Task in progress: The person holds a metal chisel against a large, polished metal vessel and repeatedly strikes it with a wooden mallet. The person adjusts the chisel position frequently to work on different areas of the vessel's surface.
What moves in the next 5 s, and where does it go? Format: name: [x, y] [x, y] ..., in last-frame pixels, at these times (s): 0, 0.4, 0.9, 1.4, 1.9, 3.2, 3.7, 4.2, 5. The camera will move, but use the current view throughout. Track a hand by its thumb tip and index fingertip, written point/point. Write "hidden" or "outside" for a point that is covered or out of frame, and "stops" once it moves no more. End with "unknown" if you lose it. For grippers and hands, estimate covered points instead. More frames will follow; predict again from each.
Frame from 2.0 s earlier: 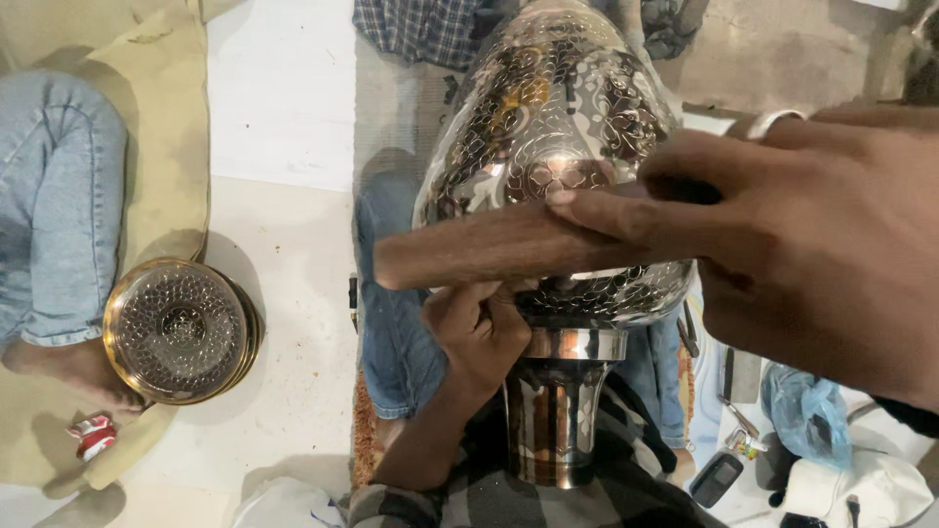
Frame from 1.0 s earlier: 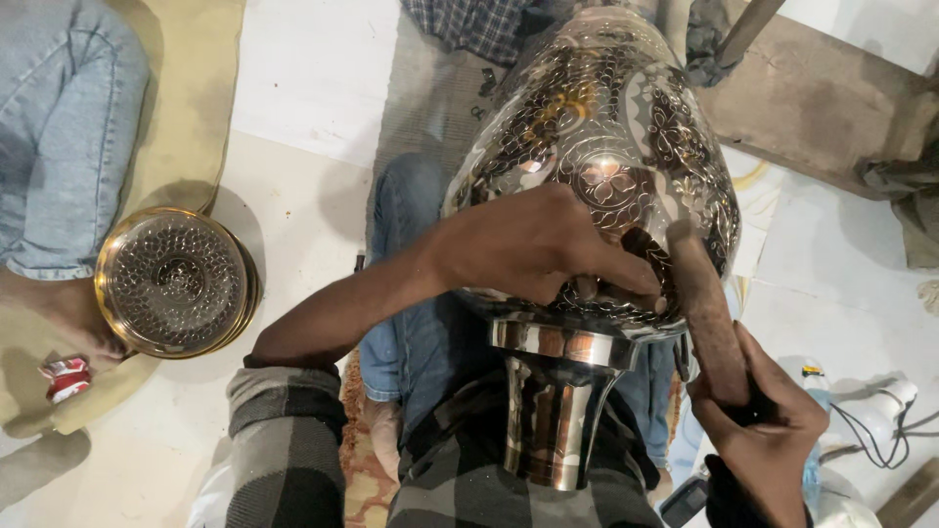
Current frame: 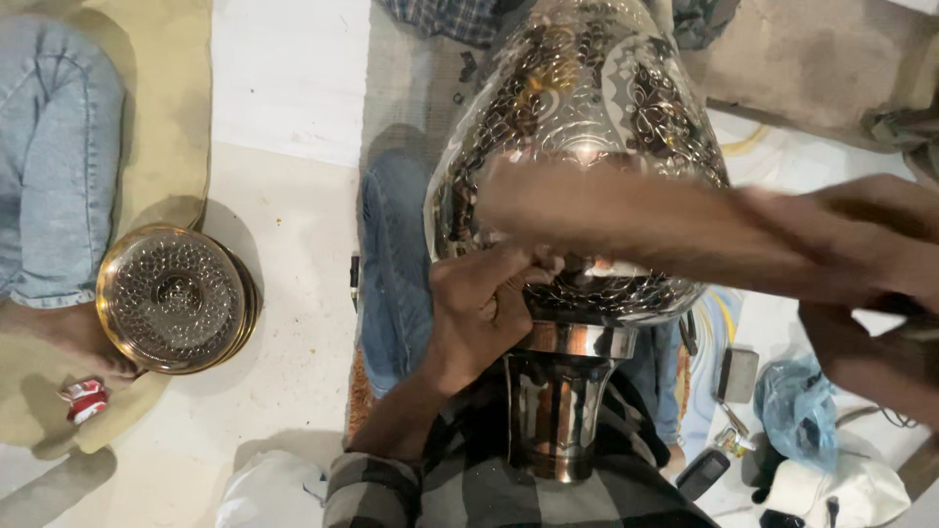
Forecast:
wooden mallet stick: [668, 232] [551, 226] [545, 266] [584, 175] [529, 162] [740, 300] [713, 318] [821, 355] [679, 225]
thin metal chisel: [546, 264] [536, 256] [524, 245] [512, 234] [525, 234] [610, 255] [605, 281] [605, 278] [544, 241]
left hand: [506, 269]/[544, 250] [500, 283]/[513, 276] [502, 302]/[512, 285] [509, 247]/[505, 203] [516, 247]/[521, 239] [545, 233]/[618, 244] [563, 256]/[631, 278] [553, 237]/[623, 265] [512, 251]/[561, 218]
right hand: [811, 306]/[750, 199] [736, 276]/[623, 209] [710, 290]/[592, 233] [721, 247]/[658, 142] [701, 193]/[594, 112] [694, 368]/[732, 314] [680, 385]/[730, 326] [708, 361]/[753, 361] [770, 304]/[752, 208]

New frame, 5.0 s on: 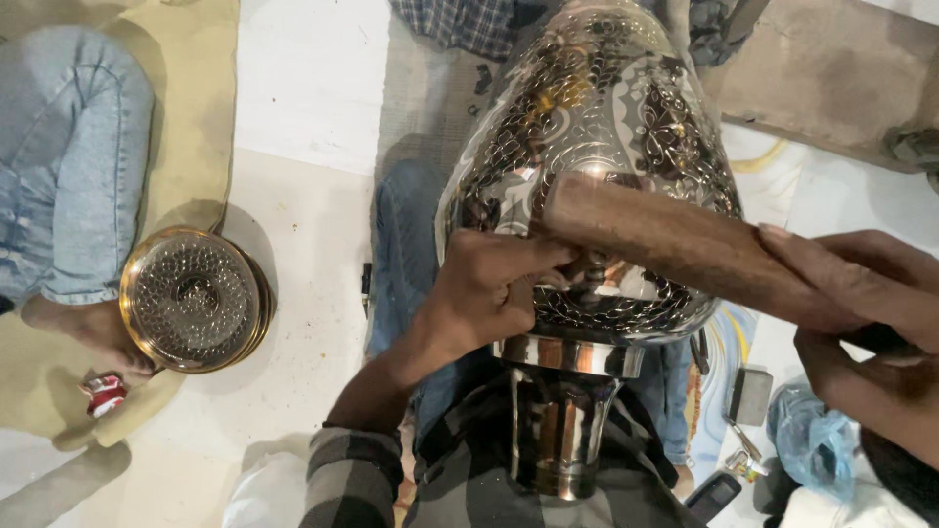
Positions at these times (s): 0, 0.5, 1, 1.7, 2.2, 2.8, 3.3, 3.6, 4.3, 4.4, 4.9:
wooden mallet stick: [704, 255] [626, 234] [629, 190] [588, 115] [642, 195] [735, 290] [723, 302] [761, 330] [725, 242] [786, 186] [656, 164]
thin metal chisel: [565, 268] [541, 252] [517, 236] [542, 243] [567, 244] [617, 272] [622, 286] [615, 290] [581, 242] [582, 236] [518, 198]
left hand: [532, 277]/[583, 247] [526, 256]/[557, 253] [516, 246]/[525, 211] [518, 244]/[536, 214] [534, 244]/[575, 226] [564, 259]/[638, 269] [591, 265]/[650, 290] [604, 273]/[638, 295] [549, 244]/[604, 234] [536, 257]/[585, 224] [523, 226]/[529, 182]
right hand: [799, 341]/[783, 243] [773, 297]/[700, 196] [738, 265]/[690, 163] [728, 210]/[654, 94] [751, 252]/[695, 130] [760, 366]/[796, 298] [689, 374]/[729, 313] [736, 378]/[770, 354] [785, 341]/[777, 231] [798, 314]/[800, 216] [731, 247]/[704, 134]

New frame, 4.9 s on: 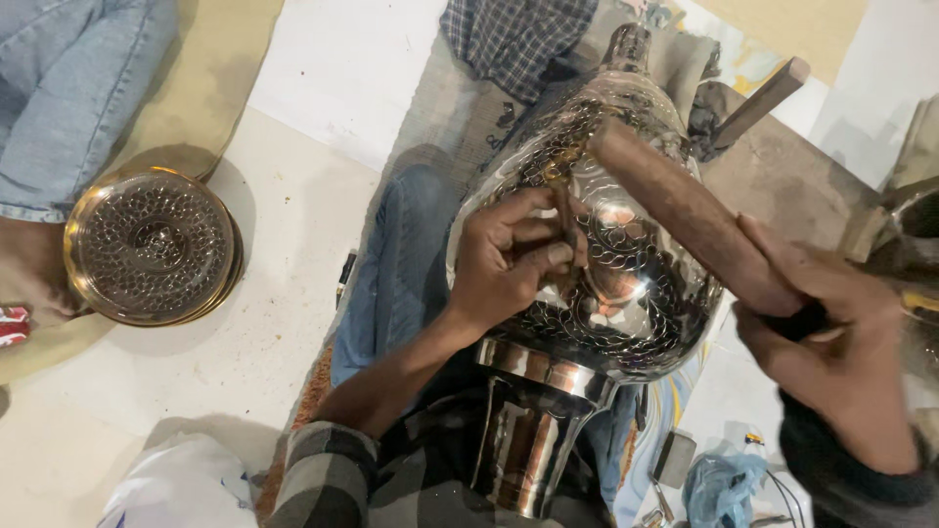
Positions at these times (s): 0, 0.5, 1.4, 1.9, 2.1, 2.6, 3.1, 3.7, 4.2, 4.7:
wooden mallet stick: [697, 223] [710, 187] [760, 341] [736, 340] [746, 344] [799, 377] [729, 270] [686, 210] [793, 264] [668, 405]
thin metal chisel: [566, 223] [598, 241] [633, 287] [641, 278] [642, 289] [639, 289] [614, 253] [593, 255] [543, 222] [599, 264]
left hand: [563, 249]/[582, 211] [576, 254]/[609, 222] [598, 274]/[661, 284] [582, 277]/[662, 269] [598, 269]/[671, 292] [591, 266]/[669, 287] [614, 283]/[632, 259] [571, 251]/[616, 235] [543, 240]/[560, 213] [602, 291]/[610, 254]
right hand: [747, 309]/[747, 207] [727, 287]/[755, 194] [748, 401]/[791, 366] [735, 431]/[773, 364] [698, 404]/[756, 357] [723, 410]/[765, 386] [753, 350]/[767, 260] [766, 312]/[758, 225] [767, 337]/[786, 294] [630, 417]/[651, 394]

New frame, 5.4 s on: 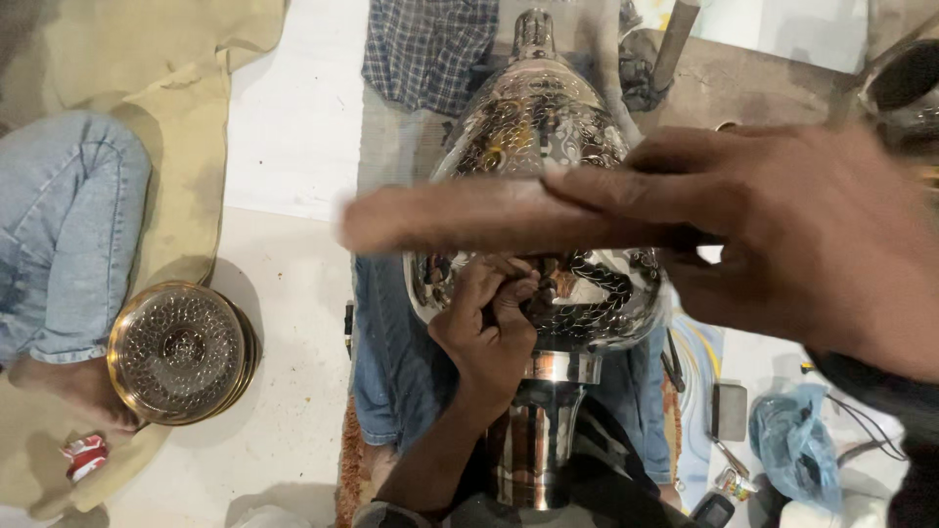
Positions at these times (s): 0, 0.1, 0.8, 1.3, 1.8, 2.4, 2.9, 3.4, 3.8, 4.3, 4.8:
wooden mallet stick: [514, 214] [514, 208] [833, 265] [715, 362] [686, 367] [645, 185] [567, 164] [539, 224] [572, 259] [697, 293] [713, 374]
thin metal chisel: [540, 279] [537, 276] [586, 273] [607, 303] [594, 305] [532, 256] [524, 272] [535, 281] [552, 284] [574, 287] [611, 321]
left hand: [506, 286]/[514, 257] [498, 289]/[516, 251] [533, 271]/[595, 261] [574, 292]/[643, 310] [587, 298]/[615, 318] [515, 269]/[530, 236] [505, 280]/[523, 252] [510, 282]/[529, 268] [516, 286]/[542, 272] [540, 296]/[586, 274] [564, 294]/[625, 314]
right hand: [651, 240]/[565, 174] [694, 239]/[595, 178] [751, 327]/[804, 277] [666, 414]/[719, 377] [691, 386]/[735, 387] [785, 259]/[704, 166] [693, 259]/[629, 140] [680, 261]/[601, 195] [718, 308]/[639, 222] [784, 397]/[767, 295] [707, 432]/[772, 408]

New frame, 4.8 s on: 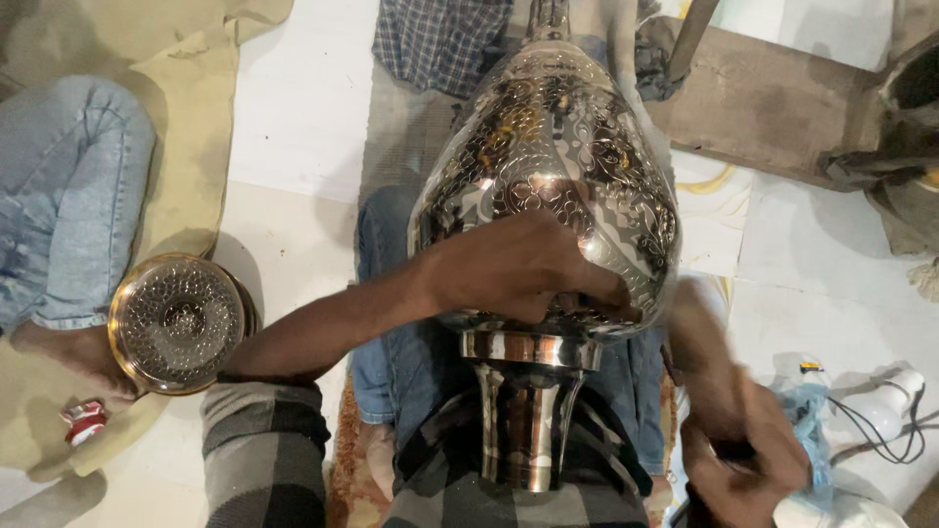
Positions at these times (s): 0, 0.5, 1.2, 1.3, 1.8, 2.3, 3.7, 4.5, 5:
wooden mallet stick: [709, 367] [839, 360] [689, 328] [676, 316] [794, 262] [668, 262] [527, 255] [743, 277] [798, 292]
thin metal chisel: [610, 308] [587, 292] [567, 249] [574, 254] [576, 262] [567, 266] hidden [551, 229] [590, 252]
left hand: [564, 280]/[625, 302] [538, 284]/[600, 279] [521, 253]/[583, 226] [526, 260]/[582, 237] [534, 273]/[586, 254] [537, 276]/[585, 260] [500, 302]/[508, 266] [539, 253]/[561, 206] [538, 261]/[601, 244]
right hand: [699, 424]/[766, 402] [747, 436]/[768, 363] [656, 405]/[688, 345] [654, 392]/[693, 335] [741, 340]/[772, 301] [730, 341]/[723, 264] [690, 276]/[567, 219] [662, 322]/[674, 307] [684, 324]/[701, 323]

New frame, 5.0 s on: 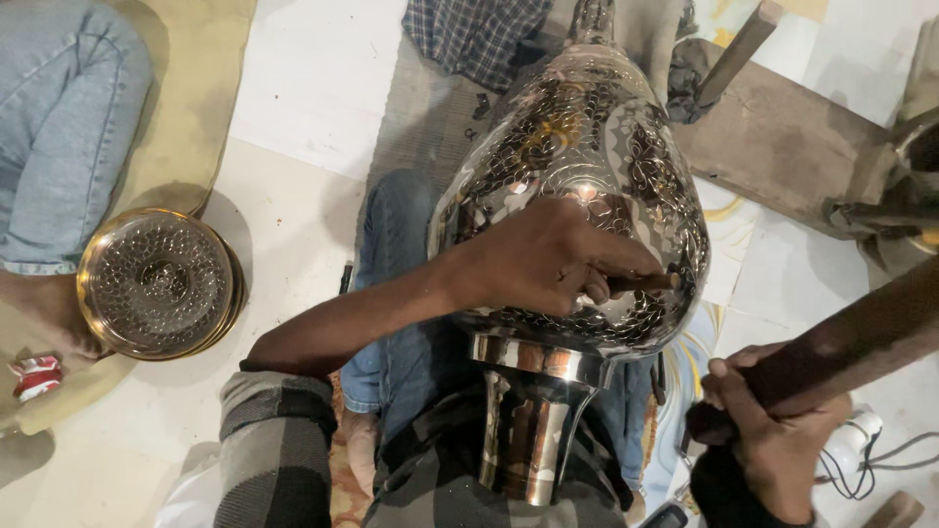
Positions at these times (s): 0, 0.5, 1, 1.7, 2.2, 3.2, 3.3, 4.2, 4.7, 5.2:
wooden mallet stick: [836, 349] [709, 300] [827, 373] [702, 510] [622, 450] [656, 428] [707, 508] [682, 398] [693, 467] [705, 446]
thin metal chisel: [643, 283] [631, 297] [636, 320] [594, 371] [570, 376] [597, 362] [599, 365] [642, 353] [620, 367] [621, 359]
left hand: [584, 284]/[657, 278] [585, 289]/[660, 297] [580, 303]/[619, 318] [565, 333]/[578, 372] [561, 328]/[548, 337] [572, 322]/[559, 317] [572, 318]/[558, 312] [600, 313]/[624, 343] [601, 323]/[606, 355] [594, 312]/[607, 342]
right hand: [713, 363]/[730, 364] [709, 359]/[727, 357] [675, 374]/[700, 390] [638, 403]/[657, 424] [646, 397]/[645, 417] [631, 412]/[638, 427] [629, 412]/[634, 423] [611, 413]/[626, 411] [638, 414]/[654, 424] [639, 407]/[651, 416]

